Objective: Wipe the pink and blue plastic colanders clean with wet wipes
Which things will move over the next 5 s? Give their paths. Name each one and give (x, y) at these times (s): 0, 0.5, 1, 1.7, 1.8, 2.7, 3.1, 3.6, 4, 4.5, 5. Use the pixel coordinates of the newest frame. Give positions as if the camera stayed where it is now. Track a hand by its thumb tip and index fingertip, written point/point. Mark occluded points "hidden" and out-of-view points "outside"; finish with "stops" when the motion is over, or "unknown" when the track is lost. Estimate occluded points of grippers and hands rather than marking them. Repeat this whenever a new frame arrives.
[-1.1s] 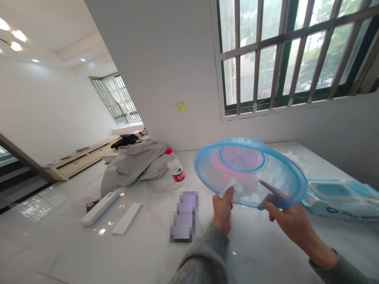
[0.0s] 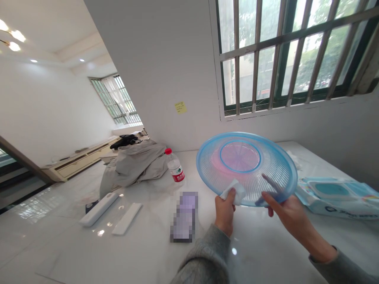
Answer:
blue plastic colander: (246, 168) (248, 171) (245, 169) (245, 170) (245, 170) (244, 168) (245, 169) (252, 172) (253, 175) (248, 171) (247, 171)
right hand: (262, 192)/(264, 206) (258, 200)/(258, 204) (252, 198)/(248, 189) (252, 199)/(254, 183) (254, 199)/(255, 182) (254, 200)/(254, 205) (266, 197)/(266, 199) (257, 197)/(262, 177) (256, 198)/(252, 194) (258, 195)/(258, 178) (255, 196)/(258, 181)

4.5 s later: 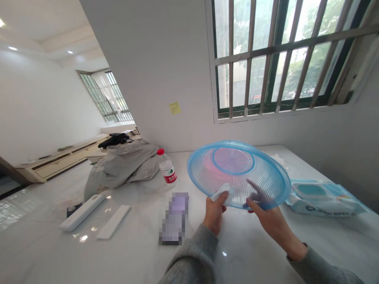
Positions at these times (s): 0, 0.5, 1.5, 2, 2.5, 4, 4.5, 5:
blue plastic colander: (238, 173) (237, 173) (241, 175) (233, 179) (232, 177) (228, 175) stops
white wet wipe: (221, 192) (223, 193) (224, 194) (221, 203) (222, 199) (221, 199) (218, 199) (218, 197)
left hand: (229, 192)/(225, 194) (229, 191)/(225, 197) (230, 192)/(223, 197) (227, 202)/(221, 203) (227, 198)/(222, 199) (225, 197)/(218, 202) (226, 198)/(220, 202) (222, 196)/(217, 198)
right hand: (247, 196)/(247, 180) (244, 197)/(247, 183) (242, 200)/(241, 185) (244, 204)/(241, 188) (246, 199)/(242, 189) (252, 198)/(252, 200) (238, 205)/(239, 210) (250, 197)/(248, 193)

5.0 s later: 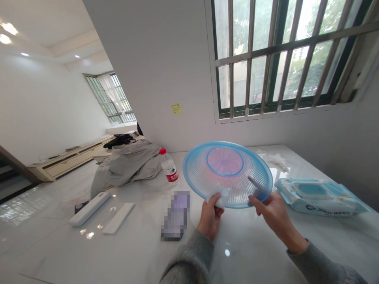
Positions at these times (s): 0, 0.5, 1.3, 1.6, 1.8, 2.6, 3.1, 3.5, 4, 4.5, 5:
left hand: (221, 193)/(216, 196) (221, 193)/(219, 188) (219, 194)/(217, 188) (220, 196)/(217, 188) (219, 194)/(219, 189) (219, 193)/(219, 190) (220, 195)/(217, 188) (219, 194)/(218, 186) (219, 193)/(220, 186) (219, 193)/(221, 188) (217, 193)/(218, 185)
right hand: (248, 194)/(246, 191) (247, 194)/(245, 181) (240, 199)/(239, 185) (245, 197)/(242, 184) (248, 196)/(243, 185) (243, 199)/(242, 182) (238, 202)/(234, 195) (247, 198)/(245, 196) (239, 203)/(242, 182) (238, 202)/(235, 191) (246, 198)/(243, 187)

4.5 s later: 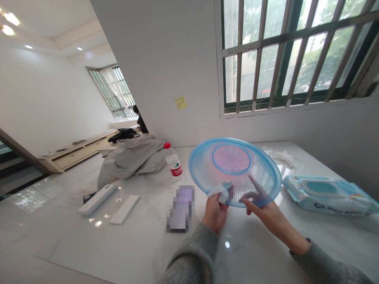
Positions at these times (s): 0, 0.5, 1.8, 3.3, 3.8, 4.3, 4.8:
right hand: (243, 198)/(241, 187) (253, 194)/(249, 183) (266, 186)/(271, 173) (252, 190)/(252, 189) (242, 197)/(238, 193) (268, 184)/(269, 177) (243, 196)/(243, 185)

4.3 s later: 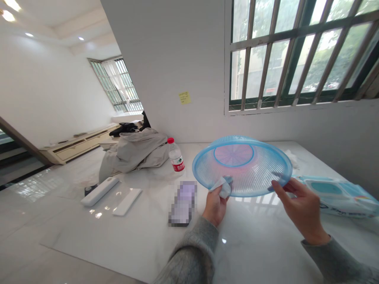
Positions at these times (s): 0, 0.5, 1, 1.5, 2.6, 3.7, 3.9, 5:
white wet wipe: (221, 187) (224, 188) (224, 189) (223, 190) (226, 190) (224, 187) (224, 187) (231, 191)
left hand: (223, 181)/(225, 177) (227, 184)/(229, 180) (227, 184)/(228, 179) (228, 185)/(229, 180) (226, 183)/(229, 180) (221, 180)/(226, 178) (222, 180)/(226, 178) (230, 185)/(230, 181)
right hand: (273, 182)/(274, 176) (246, 193)/(246, 182) (247, 194)/(241, 186) (247, 193)/(242, 185) (245, 195)/(246, 181) (260, 191)/(260, 194) (260, 188)/(258, 185) (246, 193)/(243, 186)

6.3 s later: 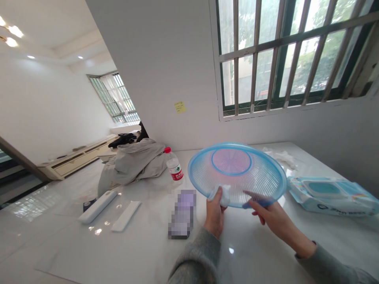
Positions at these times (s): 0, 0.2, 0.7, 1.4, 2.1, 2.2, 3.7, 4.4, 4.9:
blue plastic colander: (236, 174) (235, 173) (233, 172) (232, 170) (236, 170) (234, 168) (254, 155) (242, 159) (239, 166)
white wet wipe: (221, 195) (222, 195) (224, 195) (223, 196) (223, 196) (221, 194) (231, 199) (233, 200) (231, 197)
left hand: (223, 187)/(220, 186) (222, 187)/(220, 186) (225, 188)/(224, 187) (227, 189)/(222, 190) (225, 188)/(221, 190) (224, 188)/(219, 189) (241, 198)/(238, 202) (243, 197)/(240, 201) (237, 195)/(235, 199)
right hand: (249, 199)/(243, 192) (255, 194)/(251, 187) (244, 200)/(242, 185) (249, 198)/(251, 195) (247, 200)/(246, 187) (253, 195)/(254, 179) (271, 179)/(276, 172) (260, 179)/(270, 167) (256, 189)/(258, 182)

